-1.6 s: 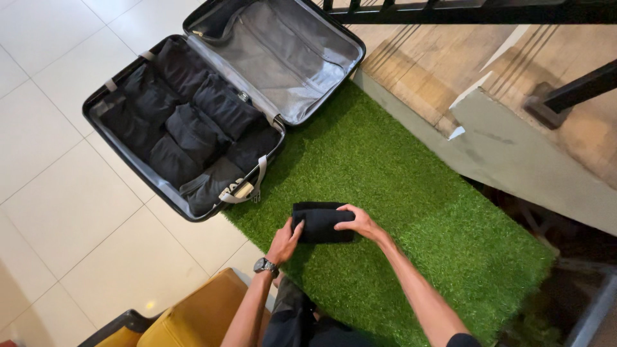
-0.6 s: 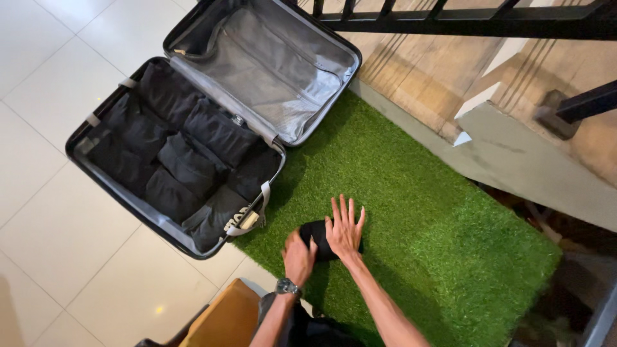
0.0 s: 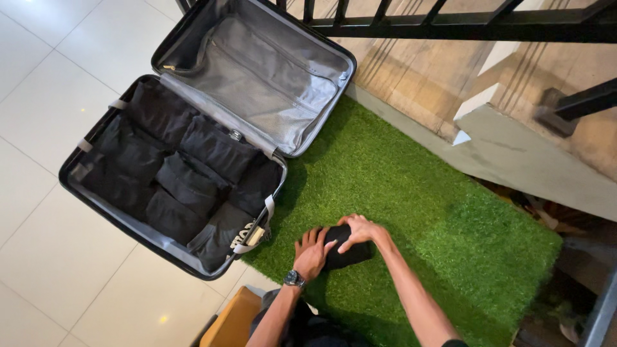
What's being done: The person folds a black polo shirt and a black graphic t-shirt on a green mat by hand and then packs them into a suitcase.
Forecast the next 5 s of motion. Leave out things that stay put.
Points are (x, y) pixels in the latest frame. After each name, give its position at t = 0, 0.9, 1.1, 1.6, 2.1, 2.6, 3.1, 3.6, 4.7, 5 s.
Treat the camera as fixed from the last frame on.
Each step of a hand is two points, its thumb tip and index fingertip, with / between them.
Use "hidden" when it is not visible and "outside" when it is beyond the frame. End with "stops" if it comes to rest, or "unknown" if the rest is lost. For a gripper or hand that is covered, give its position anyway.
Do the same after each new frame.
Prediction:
black polo shirt with yellow stripes: (345, 247) (325, 252) (311, 253) (254, 256) (147, 230) (118, 203) (133, 186) (108, 179) (106, 178) (94, 174)
left hand: (333, 244)/(327, 228) (338, 295)/(324, 239) (312, 286)/(304, 238) (222, 258)/(251, 247) (137, 215)/(142, 199) (117, 189)/(125, 168) (127, 161)/(126, 150) (117, 172)/(121, 151) (124, 181)/(129, 160) (108, 169)/(106, 144)
right hand: (343, 255)/(341, 226) (329, 240)/(341, 247) (320, 233)/(325, 248) (273, 250)/(281, 217) (174, 234)/(199, 199) (132, 215)/(146, 192) (144, 184)/(160, 174) (143, 175)/(168, 172) (144, 149)/(157, 136) (95, 177)/(108, 154)

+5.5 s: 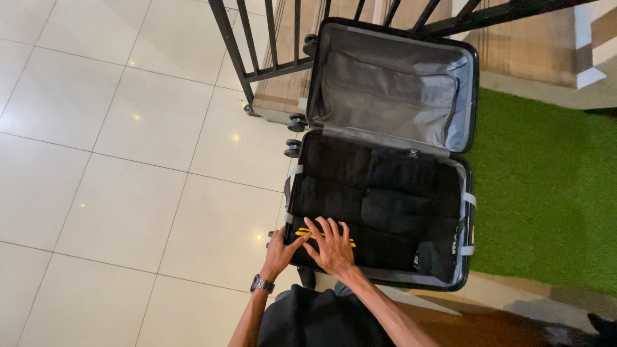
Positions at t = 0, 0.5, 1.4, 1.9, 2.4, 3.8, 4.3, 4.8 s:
black polo shirt with yellow stripes: (321, 243) (322, 240) (319, 248) (343, 256) hidden hidden hidden hidden
left hand: (306, 237)/(291, 232) (307, 235)/(291, 228) (312, 237)/(293, 212) (430, 258)/(440, 251) (512, 292)/(520, 297) outside outside outside
right hand: (304, 243)/(308, 216) (308, 239)/(308, 216) (318, 252)/(329, 224) (433, 257)/(443, 243) (549, 308)/(555, 299) outside outside outside

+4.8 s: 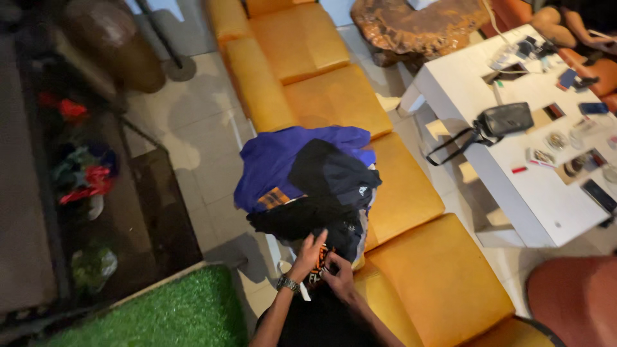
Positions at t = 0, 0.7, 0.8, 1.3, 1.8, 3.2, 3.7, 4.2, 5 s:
black Harley-Davidson graphic t-shirt: (321, 264) (262, 260) (255, 267) (200, 320) outside outside outside outside outside
left hand: (323, 233)/(319, 229) (225, 249)/(233, 239) (206, 265)/(209, 250) outside outside outside outside outside outside
right hand: (324, 274)/(329, 269) (280, 278)/(281, 264) (276, 279)/(277, 268) (229, 307)/(225, 291) outside outside outside outside outside

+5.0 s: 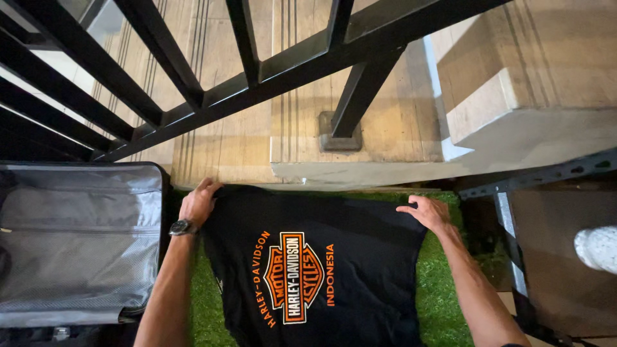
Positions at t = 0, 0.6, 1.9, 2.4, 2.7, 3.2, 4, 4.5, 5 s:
black Harley-Davidson graphic t-shirt: (316, 270) (317, 271) (312, 249) (311, 251) (310, 252) (309, 249) (318, 263) (314, 279) (320, 270)
left hand: (212, 200)/(221, 185) (223, 203)/(220, 190) (218, 311)/(206, 308) (224, 328)/(208, 341) (208, 331)/(211, 325) (210, 344)/outside outside outside (199, 346)/outside
right hand: (398, 211)/(413, 208) (391, 208)/(406, 201) (412, 311)/(412, 302) (401, 317)/(400, 316) (420, 311)/(426, 306) (412, 315)/(413, 323) (386, 298)/(399, 290) (213, 260)/(209, 258) (224, 255)/(223, 250)

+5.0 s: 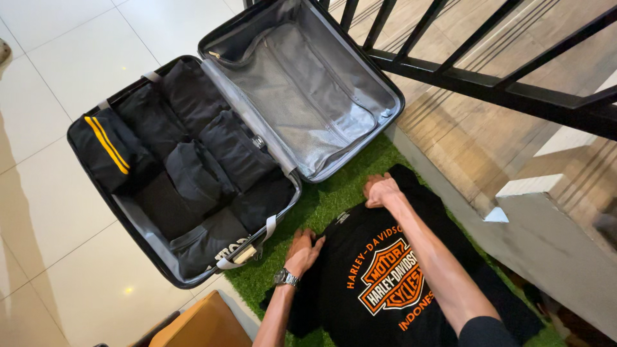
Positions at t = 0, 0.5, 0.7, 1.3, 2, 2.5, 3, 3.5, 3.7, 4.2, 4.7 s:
black Harley-Davidson graphic t-shirt: (400, 280) (399, 283) (398, 284) (397, 280) (397, 280) (395, 285) (402, 286) (426, 300) stops
left hand: (322, 239)/(313, 238) (313, 223)/(310, 216) (308, 220)/(302, 215) (326, 229)/(326, 222) (410, 229)/(416, 224) (431, 207)/(437, 195) (434, 198)/(440, 189) (475, 276)/(481, 274) (495, 318)/(503, 322) (492, 332)/(495, 336) (497, 341)/(503, 343)
right hand: (371, 199)/(372, 195) (359, 186)/(363, 179) (356, 182)/(360, 175) (385, 215)/(388, 203) (485, 316)/(492, 314) (525, 323)/(529, 333) (518, 319)/(518, 329) (505, 346)/outside outside outside outside

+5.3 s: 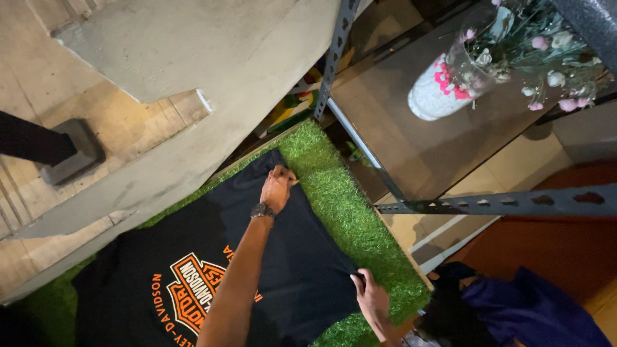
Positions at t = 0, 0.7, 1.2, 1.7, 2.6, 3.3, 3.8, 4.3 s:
black Harley-Davidson graphic t-shirt: (216, 280) (210, 283) (211, 280) (209, 287) (213, 284) (199, 287) (202, 255) (200, 253)
left hand: (294, 181)/(294, 179) outside outside outside outside outside (124, 296)/(121, 293) (115, 312)/(111, 306)
right hand: (353, 277)/(359, 273) (345, 269)/(354, 264) (336, 257)/(346, 253) (348, 259)/(352, 251) (353, 285)/(340, 276) (339, 230)/(341, 232) (304, 183)/(314, 181) (310, 193)/(320, 187)

